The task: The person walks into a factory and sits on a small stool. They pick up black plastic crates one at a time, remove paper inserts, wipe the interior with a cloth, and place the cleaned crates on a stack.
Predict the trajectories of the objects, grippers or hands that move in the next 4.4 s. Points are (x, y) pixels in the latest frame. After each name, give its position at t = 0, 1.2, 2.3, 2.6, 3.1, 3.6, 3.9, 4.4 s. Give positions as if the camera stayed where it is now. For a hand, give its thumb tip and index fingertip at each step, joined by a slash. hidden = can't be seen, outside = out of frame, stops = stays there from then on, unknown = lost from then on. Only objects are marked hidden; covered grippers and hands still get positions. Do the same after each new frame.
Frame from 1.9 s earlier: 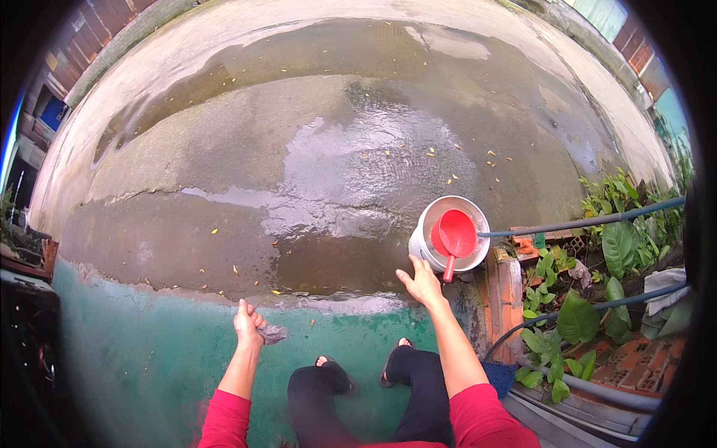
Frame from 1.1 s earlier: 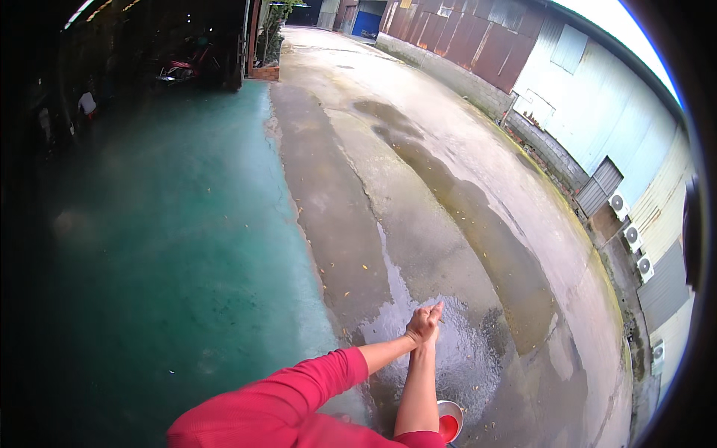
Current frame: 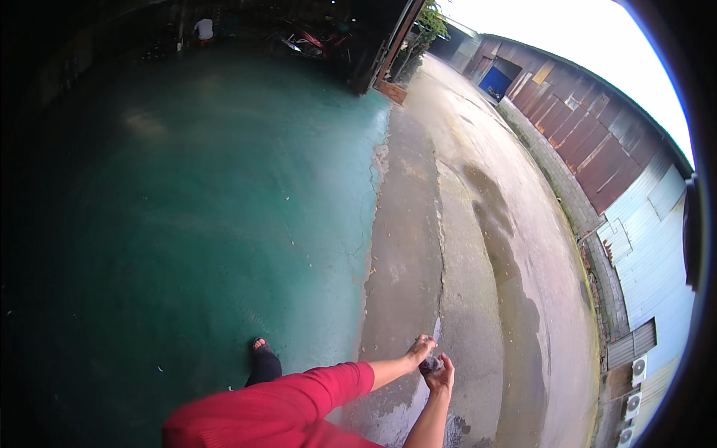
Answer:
grey cloth: (429, 364) (133, 120) (109, 87) (110, 78) hidden hidden hidden (68, 89)
left hand: (431, 338)/(434, 340) (154, 109)/(159, 114) (93, 101)/(94, 102) (89, 87)/(90, 91) unknown
right hand: (442, 355)/(439, 353) (159, 113)/(156, 114) (123, 72)/(122, 75) (126, 66)/(128, 66) (123, 69)/(123, 71) (105, 83)/(106, 87) (101, 82)/(101, 85) (100, 72)/(101, 74)

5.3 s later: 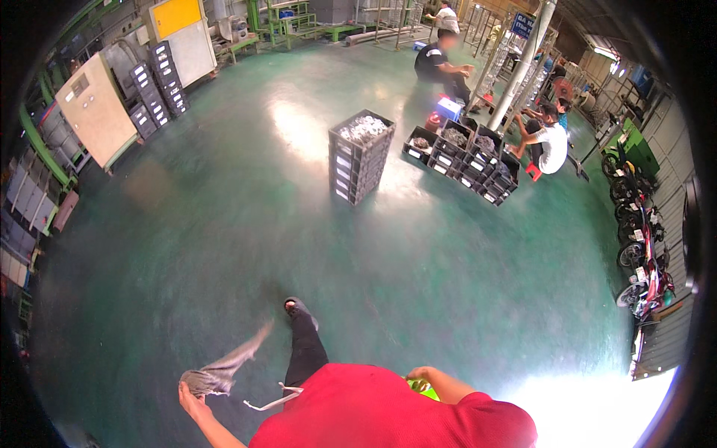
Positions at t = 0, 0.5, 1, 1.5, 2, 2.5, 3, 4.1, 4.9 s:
grey cloth: (222, 371) (204, 175) (237, 109) (264, 74) (297, 48) (341, 30) (373, 24) (429, 27) (444, 33)
left hand: (181, 381)/(183, 377) (196, 163)/(199, 165) (211, 103)/(213, 106) (262, 70)/(264, 73) (291, 43)/(292, 45) (340, 27)/(342, 29) (373, 21)/(374, 22) (430, 25)/(430, 26) (446, 32)/(446, 33)
right hand: (400, 385)/(404, 387) (351, 275)/(352, 281) (320, 171)/(323, 177) (310, 100)/(315, 106) (337, 64)/(337, 67) (364, 51)/(364, 53) (402, 44)/(401, 45) (442, 38)/(442, 39) (421, 34)/(421, 35)

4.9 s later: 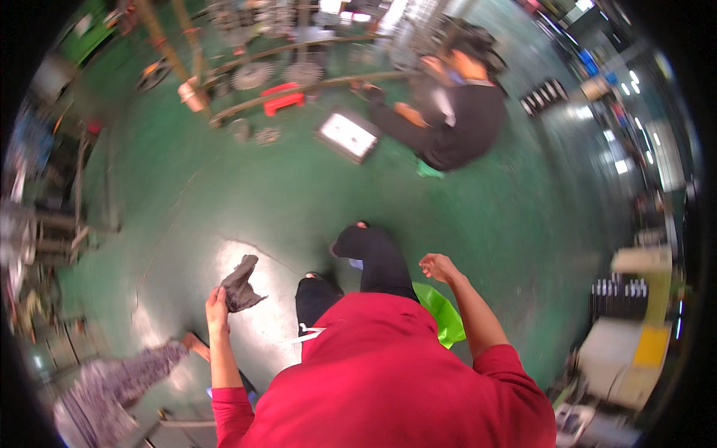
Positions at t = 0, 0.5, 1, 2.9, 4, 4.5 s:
grey cloth: (240, 286) (346, 260) (477, 237) (594, 278) (634, 280) (622, 280)
white paper label: hidden hidden hidden hidden (649, 285) (636, 301)
left hand: (221, 287)/(225, 285) (338, 237)/(337, 238) (486, 219)/(481, 222) (599, 269)/(596, 269) (634, 273)/(633, 277) (623, 282)/(622, 283)
right hand: (426, 265)/(422, 266) (468, 356)/(464, 357) (502, 383)/(498, 383) (602, 320)/(600, 321) (635, 283)/(637, 278) (620, 324)/(619, 323)

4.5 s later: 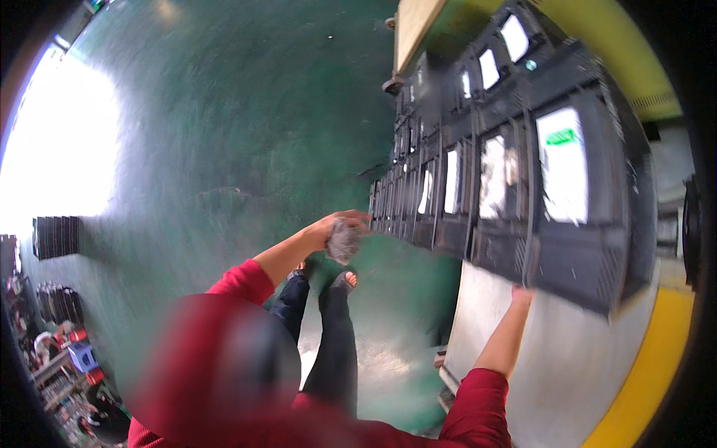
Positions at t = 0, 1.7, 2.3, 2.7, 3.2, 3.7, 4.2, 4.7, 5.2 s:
grey cloth: (343, 241) (393, 226) (416, 224) (416, 214) (414, 216) (311, 357) (319, 358) (329, 359) (342, 360)
small blue plastic stool: (285, 409) (285, 409) (285, 409) (285, 409) (285, 409) (285, 409) (369, 388) (428, 375) (453, 409)
black plastic crate: (588, 185) (605, 160) (573, 135) (580, 134) (570, 146) (590, 149) (575, 139) (558, 129) (539, 120)
black plastic crate: (502, 190) (505, 181) (499, 178) (514, 175) (501, 187) (543, 214) stops
black plastic crate: (454, 196) (447, 181) (459, 195) (469, 191) (458, 195) (499, 207) stops
black plastic crate: (426, 202) (411, 182) (427, 201) (437, 196) (426, 201) (451, 197) stops
white paper label: (562, 166) (586, 149) (550, 90) (558, 71) (549, 78) hidden hidden hidden hidden
left hand: (358, 237)/(370, 230) (418, 180)/(399, 179) (428, 190)/(418, 185) (435, 189)/(417, 179) (430, 191)/(418, 176) (325, 355)/(322, 353) (374, 421)/(355, 403) (358, 394)/(350, 388) (352, 342)/(339, 337)
right hand: (533, 272)/(530, 265) (508, 245)/(502, 239) (511, 219)/(506, 214) (518, 210)/(513, 206) (514, 213)/(509, 209) (463, 320)/(459, 318) (443, 303)/(440, 303) (466, 298)/(462, 294) (591, 251)/(608, 228)

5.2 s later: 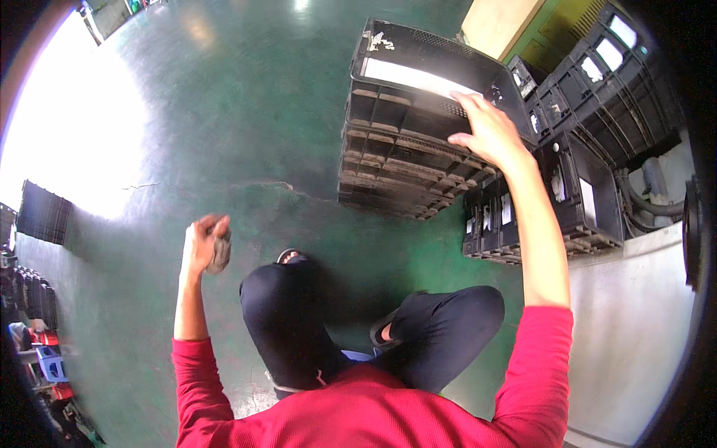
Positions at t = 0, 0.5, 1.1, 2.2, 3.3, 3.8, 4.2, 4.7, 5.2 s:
grey cloth: (218, 251) (188, 319) (233, 417) (228, 390) hidden (222, 288) (226, 289) (221, 282) (221, 276)
black plastic crate: (437, 84) (438, 66) (419, 39) (321, 268) (290, 248) (282, 236) (284, 236) (278, 225) (280, 220)
black plastic crate: (420, 143) (420, 143) (397, 104) (402, 99) stops
black plastic crate: (407, 174) (407, 174) (382, 137) (386, 167) stops
black plastic crate: (395, 198) (395, 198) (373, 157) (376, 184) stops
white paper label: hidden hidden (338, 73) hidden hidden (286, 262) (284, 264) (277, 260) (276, 250)
printed paper sheet: (417, 78) (414, 70) hidden hidden (291, 260) hidden hidden hidden hidden
left hand: (226, 226)/(223, 230) (175, 281)/(181, 273) (217, 399)/(221, 393) (206, 371)/(218, 367) (286, 313)/(274, 310) (244, 263)/(241, 259) (245, 262)/(240, 257) (239, 253)/(235, 248) (236, 246)/(231, 243)
right hand: (461, 125)/(464, 92) (459, 91)/(458, 83) (376, 70)/(392, 39) (264, 245)/(265, 232) (392, 282)/(393, 276) (304, 240)/(308, 230) (304, 232)/(309, 231) (278, 258)/(279, 248) (268, 256)/(271, 254)

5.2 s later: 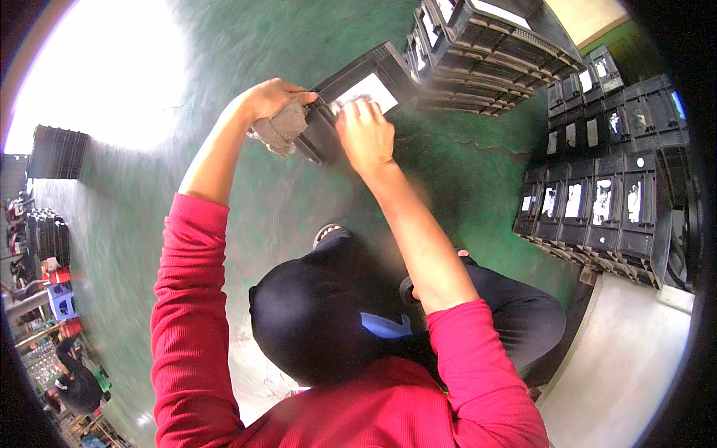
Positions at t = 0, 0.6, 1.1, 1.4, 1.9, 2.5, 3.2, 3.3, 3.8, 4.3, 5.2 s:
grey cloth: (281, 127) (278, 123) (291, 164) (298, 185) (310, 216) (304, 211) (284, 206) (281, 205) (269, 203) (271, 205) (284, 218)
black plastic crate: (356, 103) (350, 99) (367, 129) (355, 137) (355, 138) (357, 138) (355, 141) (350, 141) (331, 149) stops
black plastic crate: (506, 31) (506, 31) hidden hidden hidden hidden (504, 21) (499, 21) (522, 34) (497, 20) (484, 12)
white paper label: (365, 96) (484, 89) (475, 175) (464, 180) (458, 196) (470, 193) (487, 197) stops
printed paper sheet: hidden hidden (363, 133) (360, 141) (362, 140) (362, 140) (356, 143) (352, 143) (333, 149) (334, 147) (329, 137)
left hand: (313, 95)/(304, 98) (311, 96)/(303, 94) (326, 176)/(327, 163) (319, 202)/(324, 189) (321, 208)/(328, 187) (310, 202)/(312, 172) (310, 211)/(324, 194) (298, 206)/(311, 191) (264, 188)/(271, 174) (267, 188)/(267, 169) (293, 189)/(271, 176)
right hand: (345, 114)/(349, 112) (491, 109)/(493, 108) (491, 173)/(488, 172) (482, 180)/(479, 182) (469, 194)/(475, 195) (473, 205)/(475, 199) (464, 16)/outside (478, 24)/(487, 6) (537, 51)/(537, 31) outside (365, 109)/(360, 99)

